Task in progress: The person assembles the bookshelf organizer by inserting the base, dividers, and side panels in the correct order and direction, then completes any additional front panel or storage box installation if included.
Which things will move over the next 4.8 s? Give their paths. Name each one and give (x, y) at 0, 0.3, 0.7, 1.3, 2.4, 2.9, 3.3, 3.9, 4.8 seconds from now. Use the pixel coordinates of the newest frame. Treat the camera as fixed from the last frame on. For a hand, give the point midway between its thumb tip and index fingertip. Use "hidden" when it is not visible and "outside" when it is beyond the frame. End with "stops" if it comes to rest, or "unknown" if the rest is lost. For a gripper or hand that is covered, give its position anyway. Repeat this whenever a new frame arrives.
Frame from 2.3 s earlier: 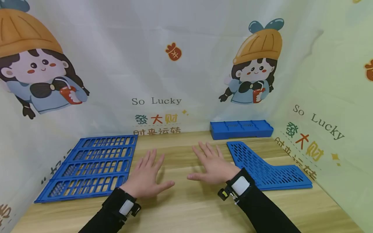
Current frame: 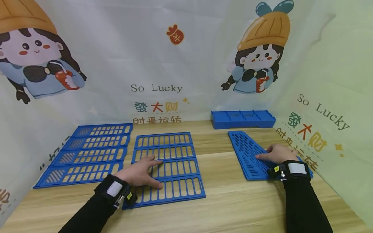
blue slotted base panel: (165, 164) (169, 166) (170, 167) (172, 167) (172, 169) stops
blue L-shaped divider: (255, 159) (257, 159) (251, 143) (218, 115) (210, 117) (208, 117) (203, 117) (204, 118) (165, 121)
right hand: (253, 152) (253, 153) (250, 135) (223, 118) (215, 119) (212, 118) (208, 119) (229, 123) (198, 127)

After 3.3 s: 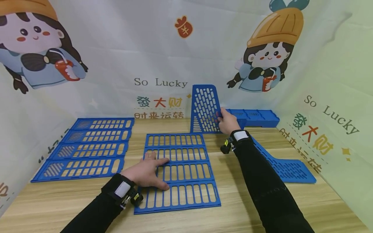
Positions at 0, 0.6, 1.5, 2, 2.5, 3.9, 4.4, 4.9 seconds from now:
blue L-shaped divider: (208, 115) (209, 116) (169, 118) (162, 116) (165, 114) stops
blue L-shaped divider: (270, 162) (270, 162) (270, 162) (270, 162) (270, 162) (267, 160) (254, 129) (233, 125)
right hand: (211, 117) (233, 122) (201, 124) (194, 122) (227, 130) (256, 152) (247, 127) (229, 122)

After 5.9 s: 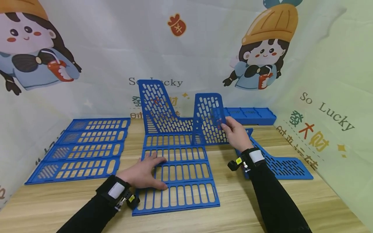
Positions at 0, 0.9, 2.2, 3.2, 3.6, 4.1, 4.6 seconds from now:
blue L-shaped divider: (212, 125) (209, 126) (159, 128) (164, 123) stops
blue L-shaped divider: (266, 162) (266, 162) (266, 162) (262, 160) (260, 158) (246, 136) (237, 136)
left hand: (165, 168) (165, 168) (165, 169) (159, 173) (152, 174) (156, 173) unknown
right hand: (216, 123) (241, 133) (200, 137) (256, 151) (255, 149) (246, 131) (239, 131)

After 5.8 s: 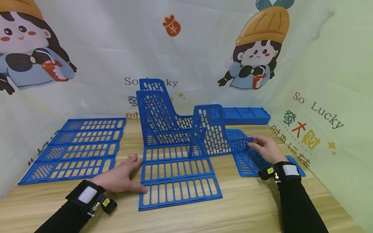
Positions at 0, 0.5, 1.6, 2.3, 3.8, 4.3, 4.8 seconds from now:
blue L-shaped divider: (213, 136) (203, 138) (161, 137) stops
blue L-shaped divider: (251, 160) (251, 160) (251, 160) (252, 157) (250, 153) (235, 143) (233, 148)
right hand: (239, 141) (232, 142) (203, 150) (249, 148) (244, 141) (235, 141) (236, 149)

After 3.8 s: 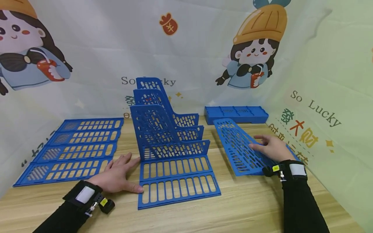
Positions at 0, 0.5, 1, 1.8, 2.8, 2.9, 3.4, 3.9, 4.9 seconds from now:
blue slotted base panel: (175, 162) (176, 162) (176, 162) (170, 167) (174, 172) (174, 172) (175, 171) (177, 164) (177, 165)
blue L-shaped divider: (248, 152) (233, 142) (231, 147) (198, 152) (156, 155) (155, 157) (159, 147) (160, 137) (160, 137)
blue L-shaped divider: hidden (259, 153) (259, 153) (259, 153) (259, 153) (259, 153) (259, 153) (259, 153) (238, 141)
right hand: (243, 140) (233, 140) (235, 148) (226, 158) (199, 166) (200, 167) (206, 162) unknown

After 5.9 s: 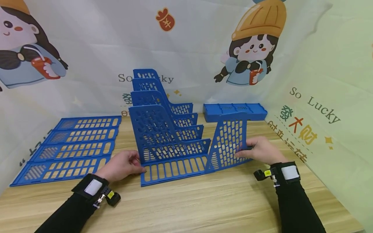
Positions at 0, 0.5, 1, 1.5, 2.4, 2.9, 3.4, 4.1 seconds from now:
blue slotted base panel: (175, 164) (173, 164) (172, 165) (174, 163) (179, 162) (181, 162) (198, 155) (221, 141)
blue L-shaped divider: (150, 76) (150, 76) (150, 76) (150, 76) (150, 76) (150, 76) (157, 91) (172, 108)
blue L-shaped divider: (150, 87) (150, 87) (150, 87) (150, 87) (150, 87) (150, 87) (155, 103) (170, 122)
blue L-shaped divider: (152, 100) (152, 100) (152, 100) (152, 100) (152, 100) (152, 100) (152, 118) (172, 138)
blue L-shaped divider: (158, 136) (158, 136) (158, 136) (158, 136) (158, 136) (158, 136) (154, 137) (177, 155)
blue L-shaped divider: (230, 146) (221, 148) (205, 150) (159, 159) (158, 160) (151, 162) (153, 166) (181, 180)
left hand: (143, 164) (142, 164) (141, 177) (145, 171) unknown
right hand: (229, 152) (227, 155) (236, 158) (202, 166) (210, 156) (207, 156) (219, 132) (227, 116)

